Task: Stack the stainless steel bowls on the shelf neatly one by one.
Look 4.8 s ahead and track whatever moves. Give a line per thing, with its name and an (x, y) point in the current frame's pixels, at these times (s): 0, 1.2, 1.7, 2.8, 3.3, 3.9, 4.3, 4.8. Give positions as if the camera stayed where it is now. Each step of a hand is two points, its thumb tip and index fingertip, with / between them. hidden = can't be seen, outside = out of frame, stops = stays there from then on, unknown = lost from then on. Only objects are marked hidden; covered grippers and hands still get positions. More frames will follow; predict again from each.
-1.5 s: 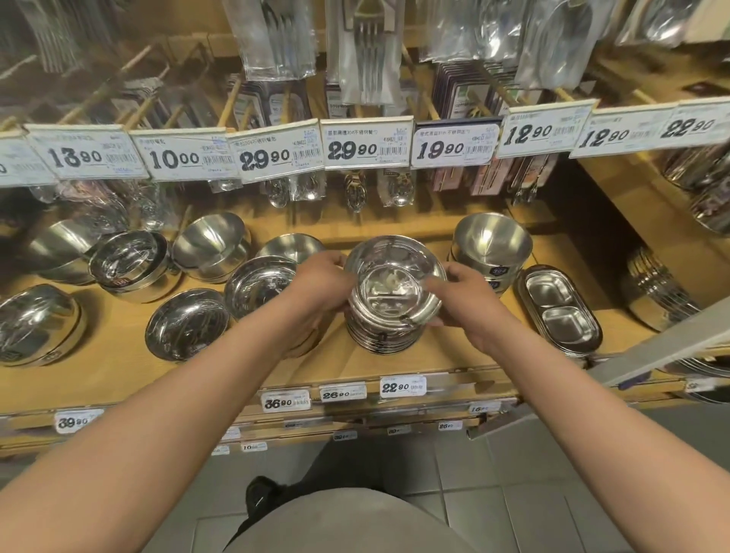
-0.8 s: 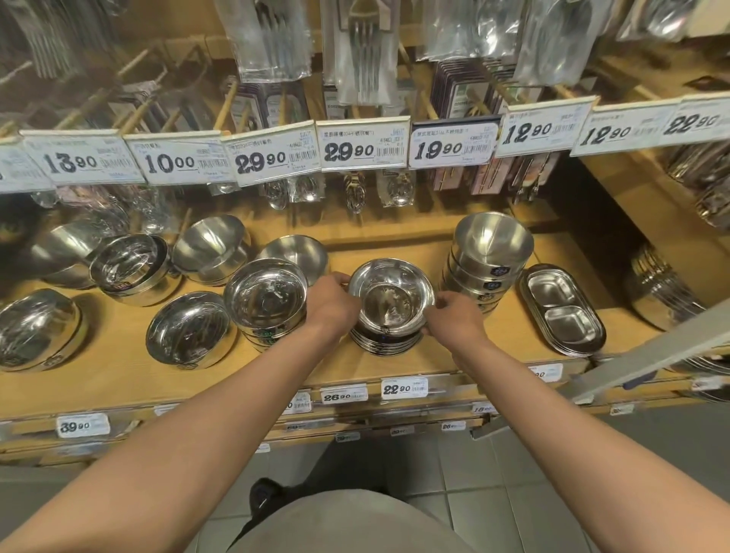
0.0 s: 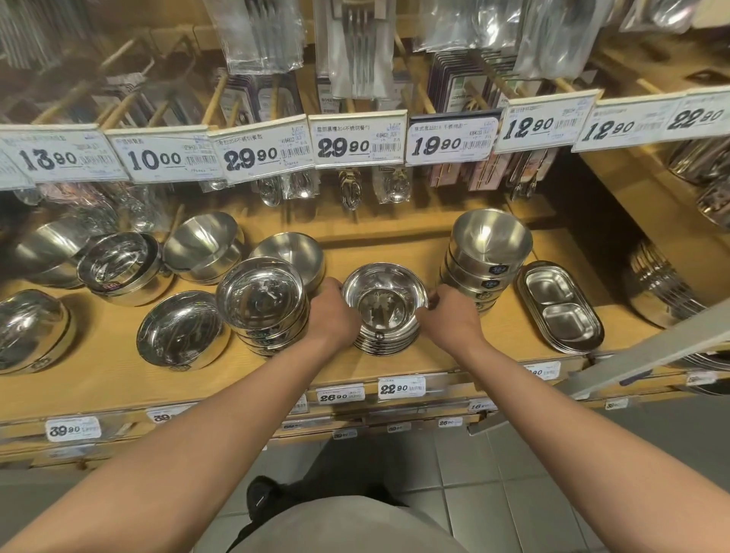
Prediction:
shallow wide-rimmed steel bowl: (384, 300) (365, 302) stops
large plastic-wrapped steel bowl: (182, 330) (182, 330) (182, 330) (110, 347) (91, 347) (34, 353) (1, 379) (1, 379)
large plastic-wrapped steel bowl: (30, 331) (30, 331) (30, 331) (30, 331) (27, 328) (3, 317) (78, 314) (97, 334)
left hand: (350, 309)/(340, 290) (307, 265)/(308, 261) (93, 305)/(93, 313) (36, 366)/(46, 380) (5, 359)/(9, 357) outside (26, 341)/(33, 340) (47, 357)/(54, 331)
right hand: (422, 311)/(425, 308) (375, 269)/(386, 255) (164, 282)/(154, 282) (130, 358)/(148, 339) (120, 352)/(137, 356) (105, 336)/(98, 343) (87, 328)/(102, 325) (110, 340)/(114, 330)

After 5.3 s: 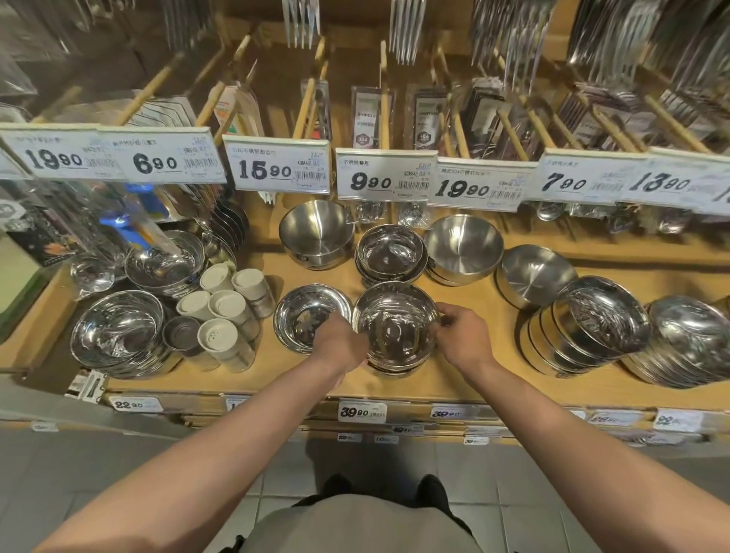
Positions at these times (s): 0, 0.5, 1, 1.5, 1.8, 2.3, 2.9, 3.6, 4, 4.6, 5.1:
large plastic-wrapped steel bowl: (395, 324) (394, 326) (445, 327) (459, 327) (458, 329) (455, 327) (451, 331) stops
shallow wide-rimmed steel bowl: (311, 317) (311, 317) (311, 317) (311, 317) (311, 317) (311, 317) (311, 317) (311, 317) (320, 319) (361, 279) (444, 281)
small plastic-wrapped steel bowl: (390, 251) (390, 251) (390, 251) (390, 251) (390, 251) (390, 251) (390, 251) (396, 253) (402, 257) (467, 281) (567, 322)
left hand: (353, 342)/(344, 327) (367, 330)/(355, 330) (419, 336)/(416, 329) (429, 335)/(428, 330) (424, 337)/(429, 331) (420, 334)/(433, 331) (311, 295)/(318, 294) (301, 344)/(308, 349) (309, 346)/(309, 340) (335, 304)/(336, 310) (414, 301)/(422, 295)
right hand: (433, 322)/(420, 312) (421, 319)/(416, 324) (472, 333)/(468, 327) (485, 333)/(481, 327) (487, 332)/(488, 324) (480, 344)/(482, 333) (430, 275)/(435, 259) (410, 255)/(423, 254) (425, 277)/(429, 266) (487, 303)/(494, 290) (588, 360)/(591, 336)

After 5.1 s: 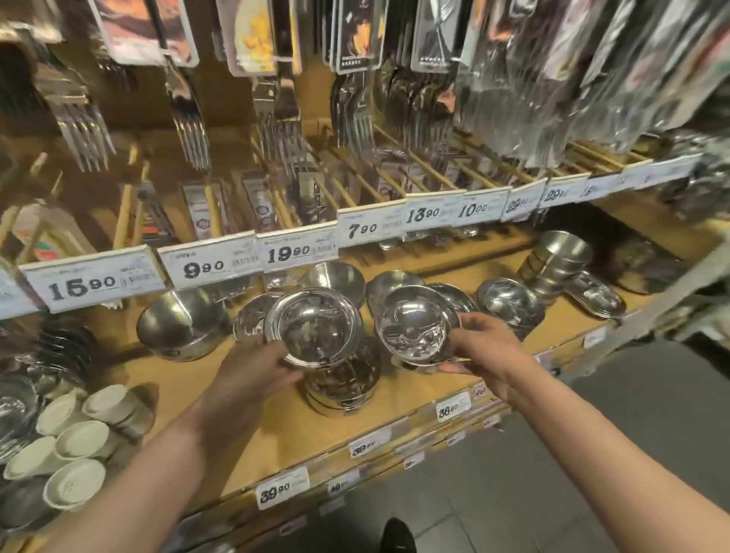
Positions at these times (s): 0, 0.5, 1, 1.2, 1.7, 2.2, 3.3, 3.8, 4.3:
shallow wide-rimmed steel bowl: (314, 327) (388, 294) (511, 277) (514, 282) (513, 291) (516, 302) stops
small plastic-wrapped steel bowl: (417, 326) (512, 283) (569, 264) (574, 259) (567, 257) (561, 260) (501, 273) (461, 287) (455, 296)
left hand: (293, 355)/(299, 347) (368, 315)/(369, 314) (505, 297)/(504, 294) (507, 299)/(502, 295) (505, 297)/(497, 303) (506, 311)/(499, 312) (478, 280)/(477, 287) (435, 288)/(447, 295) (420, 302)/(437, 308)
right hand: (440, 350)/(437, 330) (529, 308)/(525, 300) (586, 279)/(580, 278) (593, 273)/(583, 272) (584, 272)/(583, 268) (580, 275)/(572, 269) (527, 271)/(517, 272) (481, 284)/(475, 290) (472, 297)/(481, 297)

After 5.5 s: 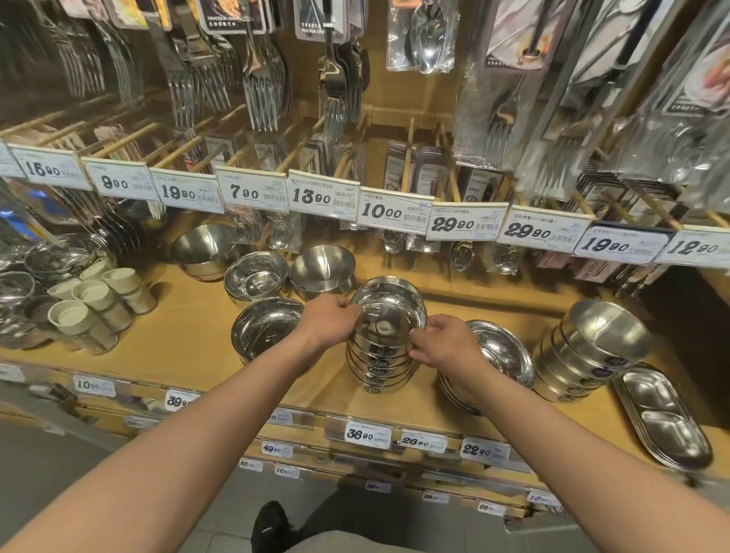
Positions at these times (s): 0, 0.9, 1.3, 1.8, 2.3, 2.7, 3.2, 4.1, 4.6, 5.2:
left hand: (356, 304)/(361, 318) (356, 302)/(358, 311) (354, 301)/(369, 314) (354, 304)/(370, 314) (296, 292)/(301, 302) (234, 287)/(246, 290) (218, 308)/(206, 315) (235, 324)/(239, 320) (205, 284)/(210, 288) (185, 269)/(189, 264)
right hand: (412, 333)/(410, 332) (415, 325)/(420, 330) (416, 312)/(413, 324) (419, 314)/(409, 322) (410, 313)/(403, 328) (300, 296)/(287, 308) (294, 321)/(322, 321) (293, 348)/(288, 337) (296, 317)/(310, 314) (301, 307)/(309, 298)

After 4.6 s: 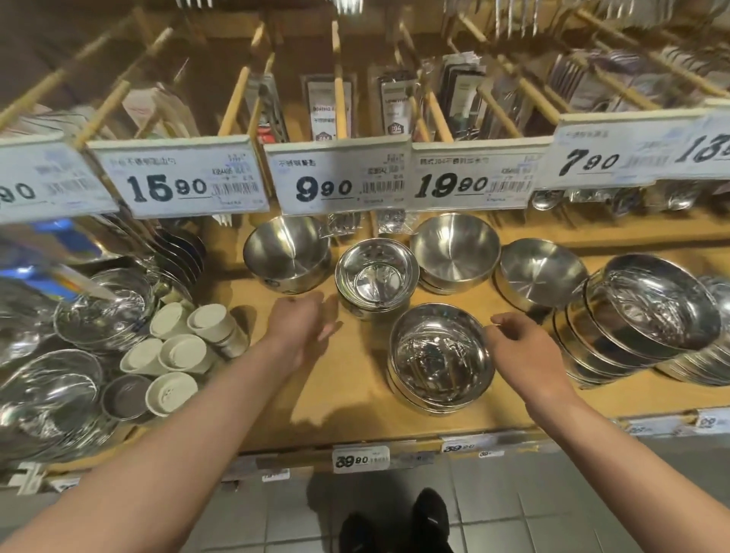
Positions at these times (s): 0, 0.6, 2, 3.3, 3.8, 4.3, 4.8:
large brushed steel bowl: (289, 253) (287, 263) (443, 375) (303, 378) stops
left hand: (329, 303)/(331, 306) (286, 287)/(288, 279) (379, 393)/(395, 384) (270, 384)/(261, 386) (276, 294)/(264, 299) (284, 285)/(287, 277) (271, 312)/(271, 298)
right hand: (486, 323)/(488, 313) (498, 310)/(497, 295) (515, 386)/(512, 343) (484, 364)/(469, 352) (485, 339)/(480, 331) (458, 282)/(452, 278) (404, 280)/(422, 277)

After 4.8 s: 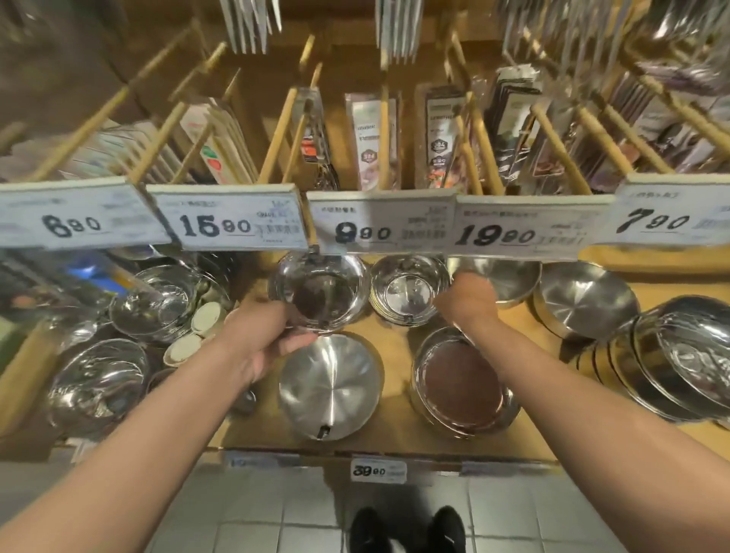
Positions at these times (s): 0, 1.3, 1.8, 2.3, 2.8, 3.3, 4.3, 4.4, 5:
shallow wide-rimmed steel bowl: (321, 288) (534, 405) outside outside outside outside outside outside outside
shallow wide-rimmed steel bowl: (408, 287) outside outside outside outside outside hidden hidden hidden
left hand: (302, 321)/(303, 306) (496, 459)/(509, 455) outside outside outside outside outside outside outside
right hand: (435, 295)/(454, 293) outside outside outside outside outside outside outside outside

